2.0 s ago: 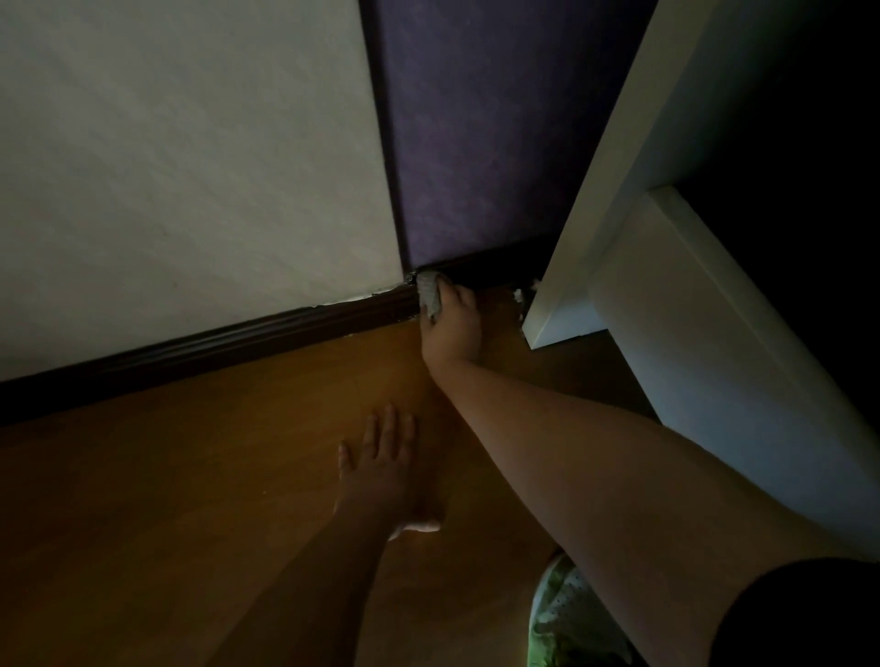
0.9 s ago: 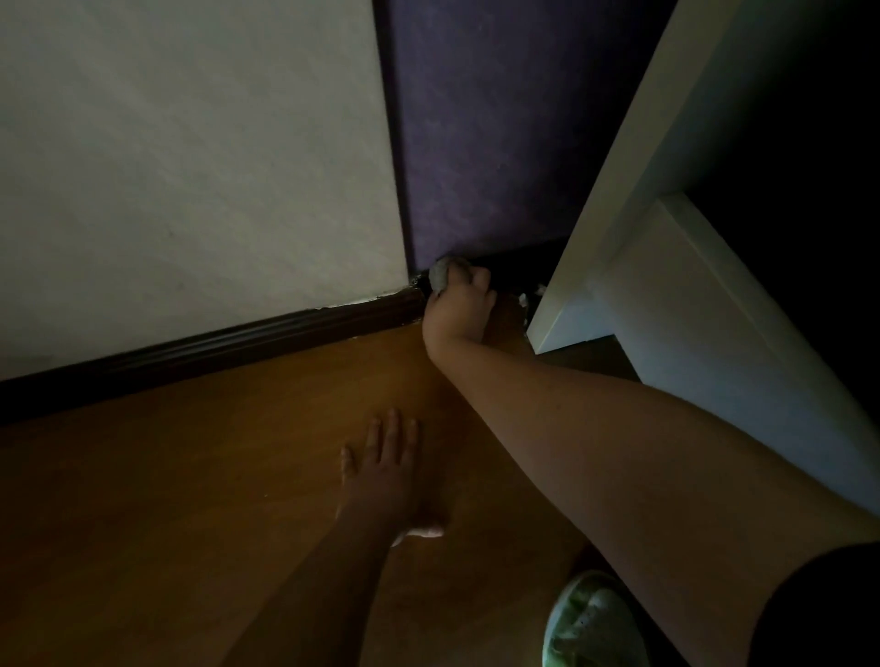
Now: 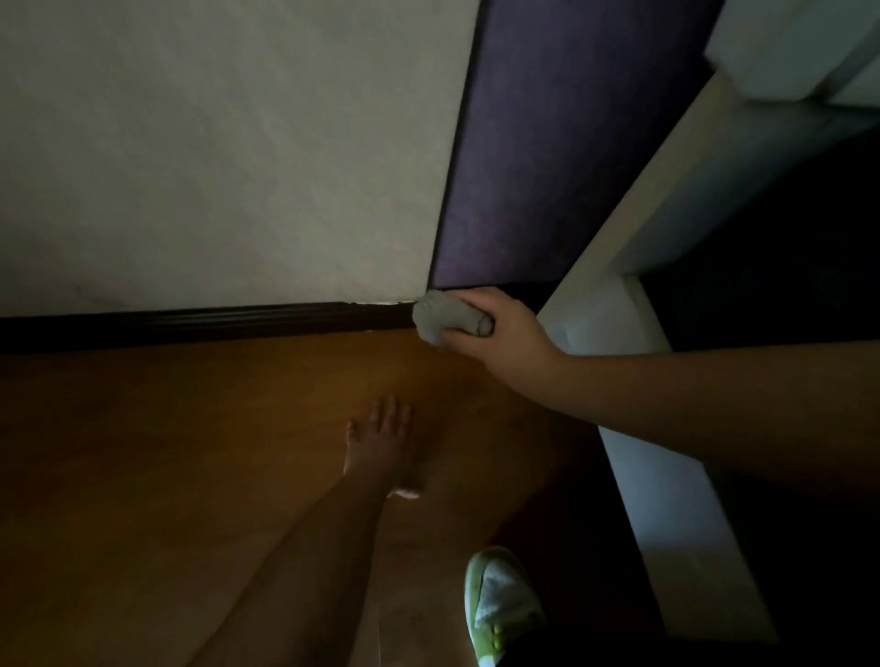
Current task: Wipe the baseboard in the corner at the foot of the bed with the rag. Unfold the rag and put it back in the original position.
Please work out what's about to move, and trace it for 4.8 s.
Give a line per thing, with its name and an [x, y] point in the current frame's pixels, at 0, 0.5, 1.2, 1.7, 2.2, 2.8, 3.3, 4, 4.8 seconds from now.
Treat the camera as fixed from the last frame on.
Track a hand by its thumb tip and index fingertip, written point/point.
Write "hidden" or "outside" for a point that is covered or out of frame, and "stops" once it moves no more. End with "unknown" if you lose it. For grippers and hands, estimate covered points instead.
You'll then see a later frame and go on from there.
gray rag: [447, 316] [621, 310] [545, 366] hidden hidden hidden hidden hidden hidden
left hand: [419, 491]/[407, 404] [417, 405]/[418, 359] [428, 429]/[423, 403] unknown
right hand: [442, 334]/[440, 296] [618, 348]/[595, 275] [549, 393]/[530, 337] unknown

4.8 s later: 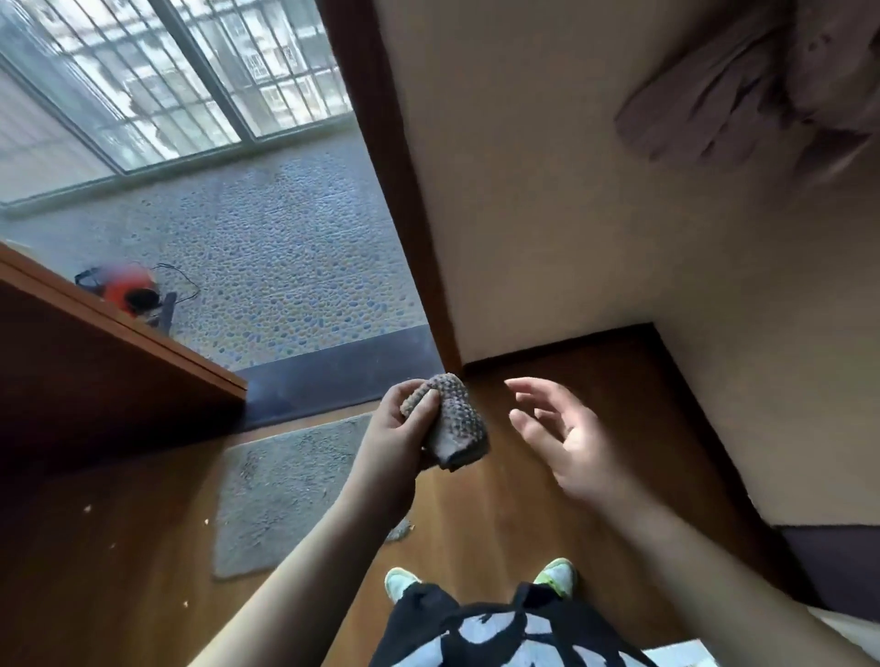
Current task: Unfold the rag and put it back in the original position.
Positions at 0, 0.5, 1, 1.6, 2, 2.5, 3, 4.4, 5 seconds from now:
gray rag: [451, 419] [232, 474] [121, 494] [106, 431] [87, 405] [21, 497] outside outside outside
left hand: [434, 393]/[439, 385] [212, 446]/[232, 430] [94, 514]/[99, 457] [94, 437]/[72, 405] [7, 468]/[30, 449] outside outside outside outside
right hand: [509, 413]/[506, 386] [246, 460]/[246, 442] [153, 441]/[143, 451] [93, 415]/[76, 405] [102, 346]/[114, 359] outside outside outside outside

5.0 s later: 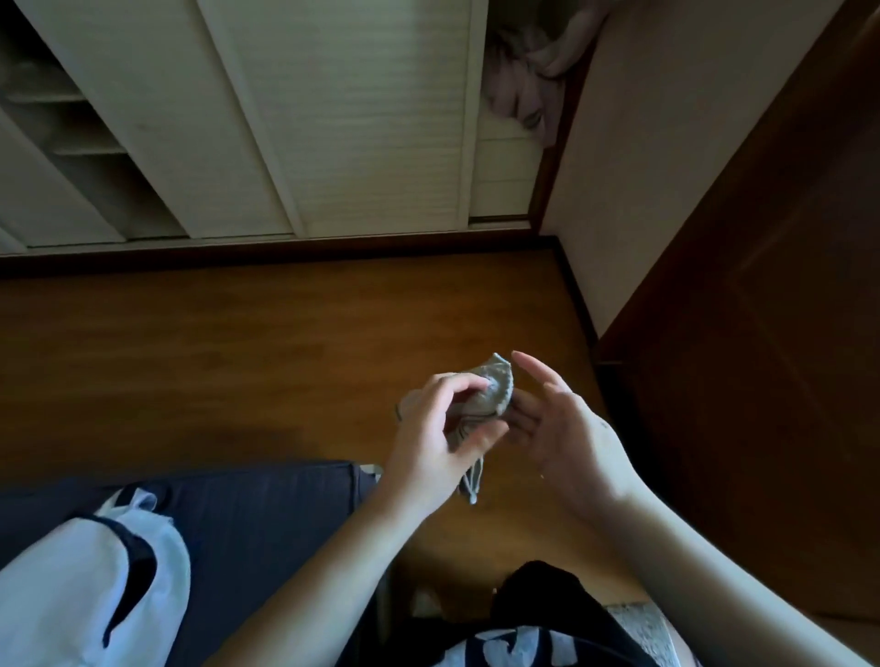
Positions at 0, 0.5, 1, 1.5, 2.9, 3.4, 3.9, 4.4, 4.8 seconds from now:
gray rag: [476, 403] [505, 272] [437, 213] [317, 180] [58, 116] outside outside outside outside
left hand: [501, 413]/[486, 381] [493, 248]/[490, 239] [426, 184]/[419, 193] [298, 156]/[294, 130] [17, 131]/[11, 126] outside outside outside outside
right hand: [536, 385]/[510, 356] [530, 265]/[528, 245] [451, 224]/[441, 193] [349, 197]/[338, 177] [82, 106]/[72, 93] outside outside outside outside

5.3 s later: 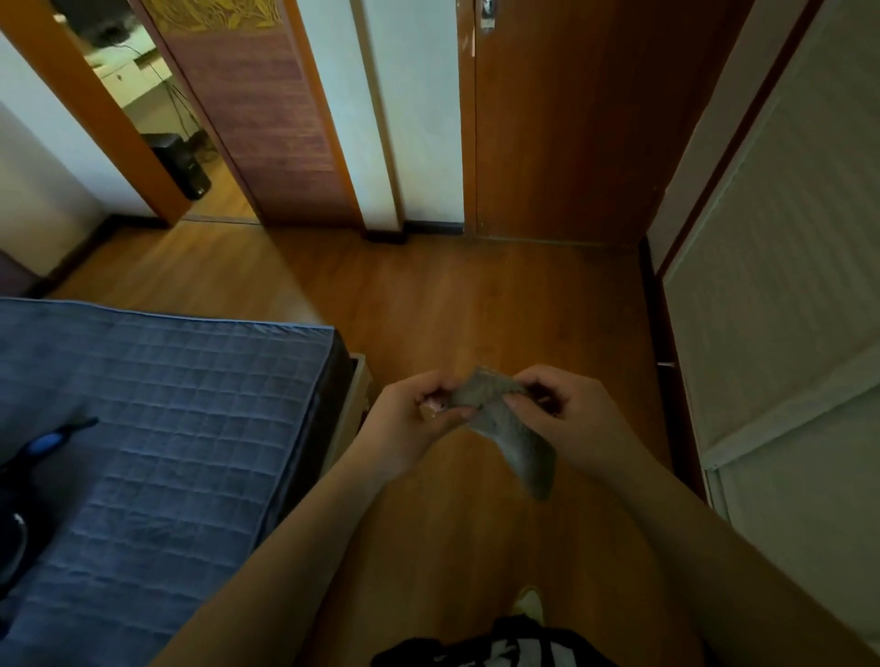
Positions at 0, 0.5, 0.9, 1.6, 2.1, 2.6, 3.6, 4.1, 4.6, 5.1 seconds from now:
gray rag: [505, 424] [480, 321] [429, 224] [421, 113] [346, 98] [283, 94] [198, 78] [142, 69] [113, 73] [72, 92]
left hand: [481, 409]/[482, 393] [468, 316]/[464, 311] [402, 236]/[394, 242] [399, 104]/[397, 99] [324, 104]/[320, 94] [264, 95]/[250, 84] [203, 102]/[198, 101] [167, 85]/[150, 93] [109, 94]/[106, 91] [53, 101]/[49, 96]
right hand: [507, 392]/[500, 395] [480, 267]/[475, 261] [454, 189]/[447, 184] [454, 101]/[451, 95] [365, 79]/[362, 76] [303, 77]/[299, 73] [189, 51]/[188, 52] [121, 47]/[125, 46] [104, 50]/[106, 52] [77, 78]/[75, 77]

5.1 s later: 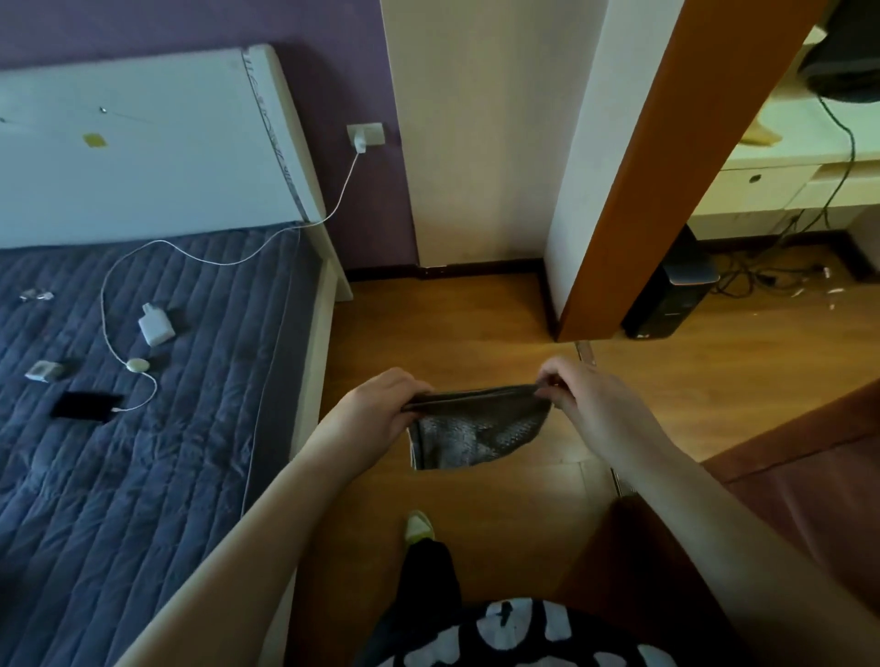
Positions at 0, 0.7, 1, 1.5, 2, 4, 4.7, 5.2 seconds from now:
gray rag: [476, 425] [463, 285] [506, 253] [509, 263] [498, 215] [508, 302] [508, 300] [519, 286]
left hand: [418, 412]/[433, 388] [436, 279]/[434, 268] [472, 241]/[474, 238] [482, 256]/[471, 258] [474, 214]/[472, 220] [493, 309]/[485, 311] [503, 309]/[504, 291] [515, 297]/[516, 279]
right hand: [538, 396]/[537, 387] [496, 279]/[503, 287] [539, 257]/[542, 268] [543, 264]/[545, 274] [522, 215]/[525, 225] [530, 311]/[530, 313] [507, 302]/[514, 295] [521, 287]/[526, 281]

